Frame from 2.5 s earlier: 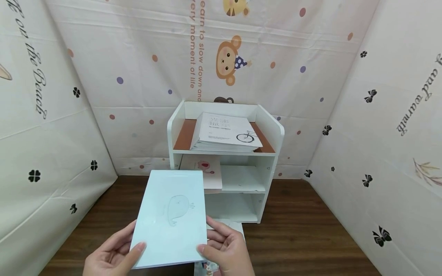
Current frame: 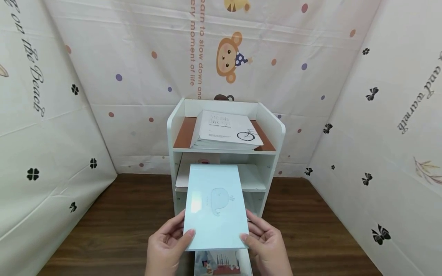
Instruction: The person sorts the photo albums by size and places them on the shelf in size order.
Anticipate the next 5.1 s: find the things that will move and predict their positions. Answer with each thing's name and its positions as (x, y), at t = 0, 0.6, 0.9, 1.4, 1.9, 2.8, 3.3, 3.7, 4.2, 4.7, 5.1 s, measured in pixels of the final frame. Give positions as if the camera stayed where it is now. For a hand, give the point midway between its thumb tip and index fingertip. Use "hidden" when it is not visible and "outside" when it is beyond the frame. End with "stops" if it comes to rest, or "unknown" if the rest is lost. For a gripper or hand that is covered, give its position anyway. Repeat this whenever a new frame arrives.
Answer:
light blue whale photo albums: (215, 205) (226, 205) (232, 205) (241, 206) (247, 204) (250, 205) (250, 204) (250, 203) (249, 199) (248, 196) (247, 193)
left hand: (192, 222) (204, 220) (210, 219) (220, 221) (227, 220) (231, 220) (233, 218) (233, 217) (233, 213) (232, 208) (231, 205)
right hand: (243, 226) (254, 227) (259, 227) (268, 227) (275, 227) (277, 226) (277, 222) (277, 220) (276, 216) (275, 211) (274, 208)

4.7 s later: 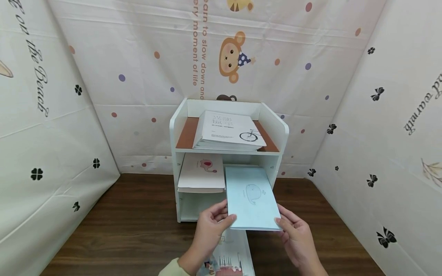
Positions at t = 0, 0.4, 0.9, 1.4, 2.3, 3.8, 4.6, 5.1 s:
light blue whale photo albums: (251, 197) (250, 194) (249, 192) (249, 190) (248, 185) (247, 181) (247, 178) (247, 177)
left hand: (234, 209) (233, 206) (233, 203) (233, 201) (232, 197) (232, 201) stops
right hand: (278, 213) (277, 209) (276, 206) (275, 203) (273, 198) stops

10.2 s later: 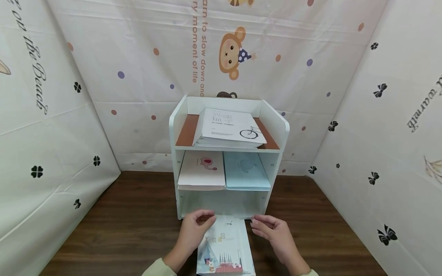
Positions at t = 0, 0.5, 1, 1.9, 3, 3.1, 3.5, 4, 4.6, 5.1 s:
left hand: (216, 217) (210, 224) (198, 230) (207, 242) (209, 241) (208, 242) (207, 244) (206, 249) stops
right hand: (255, 221) (255, 232) (255, 241) (255, 243) (251, 249) (250, 250) (245, 252) stops

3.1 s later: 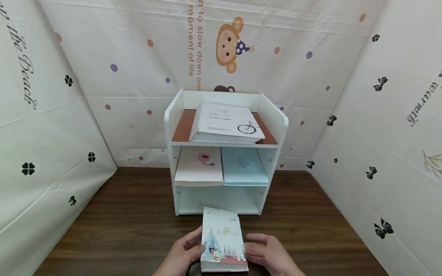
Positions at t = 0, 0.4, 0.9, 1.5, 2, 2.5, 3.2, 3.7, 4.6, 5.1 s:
stack of small tent-illustrated photo albums: (223, 239) (224, 238) (224, 238) (223, 237) (221, 233) (220, 230) (219, 227) (219, 224) (221, 220) (222, 217)
left hand: (205, 238) (205, 240) (204, 245) (204, 247) (202, 246) (201, 244) (202, 242) (203, 238) (206, 232) (207, 229)
right hand: (248, 245) (243, 247) (240, 246) (241, 246) (242, 246) (241, 246) (238, 243) (237, 241) (239, 237) (240, 234)

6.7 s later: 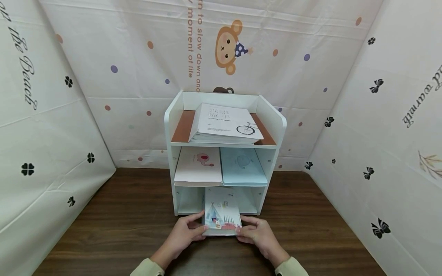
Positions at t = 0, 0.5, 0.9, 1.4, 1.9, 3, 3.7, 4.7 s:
stack of small tent-illustrated photo albums: (222, 210) (222, 208) (222, 206) (222, 204) (222, 202) (222, 200) stops
left hand: (208, 222) (208, 219) (208, 217) (208, 215) (208, 213) (208, 208) (206, 207) (205, 202)
right hand: (239, 226) (239, 223) (238, 221) (239, 219) (238, 217) (238, 213) (237, 212) (236, 209)

